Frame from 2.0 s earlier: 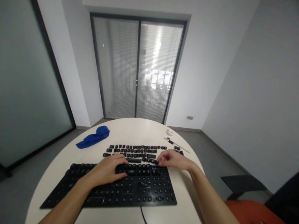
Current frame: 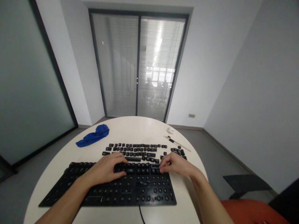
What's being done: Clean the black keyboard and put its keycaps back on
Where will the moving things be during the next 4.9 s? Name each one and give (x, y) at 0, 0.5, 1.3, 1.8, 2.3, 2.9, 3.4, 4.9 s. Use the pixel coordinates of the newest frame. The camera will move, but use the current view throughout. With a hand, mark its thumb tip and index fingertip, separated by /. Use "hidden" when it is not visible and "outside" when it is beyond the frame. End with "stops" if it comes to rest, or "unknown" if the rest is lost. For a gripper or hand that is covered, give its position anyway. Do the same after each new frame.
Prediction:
black keycap: (179, 147) (179, 147) (179, 147) (179, 147) (179, 147) (179, 147) (179, 142) (166, 167)
right hand: (160, 172)/(159, 171) (161, 168)/(161, 171) (160, 170)/(159, 171) (160, 169)/(161, 172) (160, 171)/(163, 171) (161, 171)/(164, 169) (176, 140)/(178, 142) (165, 170)/(167, 170)

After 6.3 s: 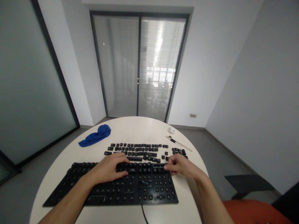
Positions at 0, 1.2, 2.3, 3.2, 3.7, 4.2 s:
black keyboard: (115, 184) (115, 184) (159, 188) (164, 185) stops
left hand: (126, 172)/(129, 164) (127, 172)/(129, 165) (122, 156)/(124, 152) (113, 141)/(115, 142) (115, 143)/(115, 143) (110, 149)/(112, 149)
right hand: (164, 168)/(171, 170) (164, 170)/(168, 166) (181, 219)/(164, 172) (132, 182)/(129, 169) stops

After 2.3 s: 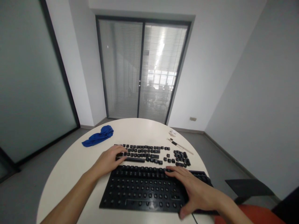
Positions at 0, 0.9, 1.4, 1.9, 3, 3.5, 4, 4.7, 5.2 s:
black keyboard: (161, 189) (167, 186) stops
black keycap: hidden hidden (117, 144) (116, 149) (113, 174) (114, 177) (114, 175) stops
left hand: (125, 156)/(127, 152) (116, 142)/(118, 143) (118, 144)/(118, 144) (114, 150)/(116, 150) (114, 176)/(114, 178) (114, 179)/(115, 177) (113, 176)/(111, 178) (115, 174)/(113, 173) (114, 174)/(112, 174)
right hand: (183, 219)/(166, 174) (136, 182)/(132, 169) (136, 182)/(132, 170) (136, 180)/(132, 169) (118, 182)/(115, 179) (119, 181)/(116, 177) (118, 180)/(116, 179) (121, 181)/(116, 179) (121, 183)/(116, 179)

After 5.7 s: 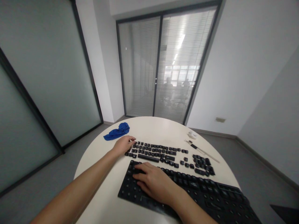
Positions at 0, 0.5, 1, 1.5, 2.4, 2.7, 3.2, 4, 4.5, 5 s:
black keycap: (135, 142) (135, 142) (138, 154) (136, 171) stops
left hand: (135, 141)/(136, 140) (136, 142)/(136, 143) (138, 156)/(140, 155) (136, 174)/(137, 173) (133, 175)/(136, 172) stops
right hand: (139, 183)/(133, 179) (140, 184)/(134, 180) (145, 172)/(142, 170) (143, 175)/(138, 171) (142, 175)/(138, 171) (142, 174)/(139, 171) (141, 176)/(134, 172) (141, 177)/(135, 175) (141, 178)/(133, 175) (145, 174)/(141, 172)

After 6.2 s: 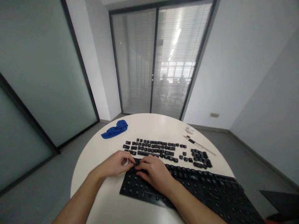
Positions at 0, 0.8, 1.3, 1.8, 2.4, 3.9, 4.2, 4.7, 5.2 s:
black keycap: (138, 140) (138, 140) (138, 140) (138, 140) (138, 138) (142, 165) (143, 165) (143, 167) (143, 168)
left hand: (131, 165)/(135, 166) (132, 158)/(132, 160) (133, 142)/(135, 140) (138, 140)/(140, 141) (137, 139)/(137, 138) (140, 169)/(141, 168) (142, 167)/(144, 166) (140, 172)/(143, 171) (140, 172)/(143, 171)
right hand: (137, 174)/(135, 170) (138, 175)/(134, 174) (139, 175)/(137, 176) (140, 175)/(138, 177) (144, 171)/(141, 171) (145, 167)/(143, 166) (145, 166)/(145, 166) (147, 166)/(143, 164) (147, 167)/(144, 168)

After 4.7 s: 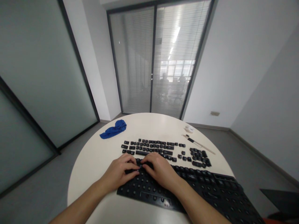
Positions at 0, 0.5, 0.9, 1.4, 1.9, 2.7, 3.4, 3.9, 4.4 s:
black keycap: (140, 140) (140, 140) (140, 140) (140, 140) (140, 140) (140, 140) (144, 155) (141, 164) (141, 167)
left hand: (138, 172)/(140, 171) (137, 172)/(141, 171) (138, 173)/(139, 172) (137, 174)/(137, 175) (134, 153)/(137, 152) (140, 140)/(140, 140) (143, 158)/(145, 158) (139, 166)/(141, 163) (139, 171)/(141, 164)
right hand: (144, 166)/(141, 164) (144, 167)/(141, 168) (145, 174)/(138, 173) (145, 178)/(140, 177) (145, 177)/(141, 176) (145, 177)/(142, 176) (147, 166)/(142, 155) (146, 171)/(144, 168) (144, 177)/(144, 173)

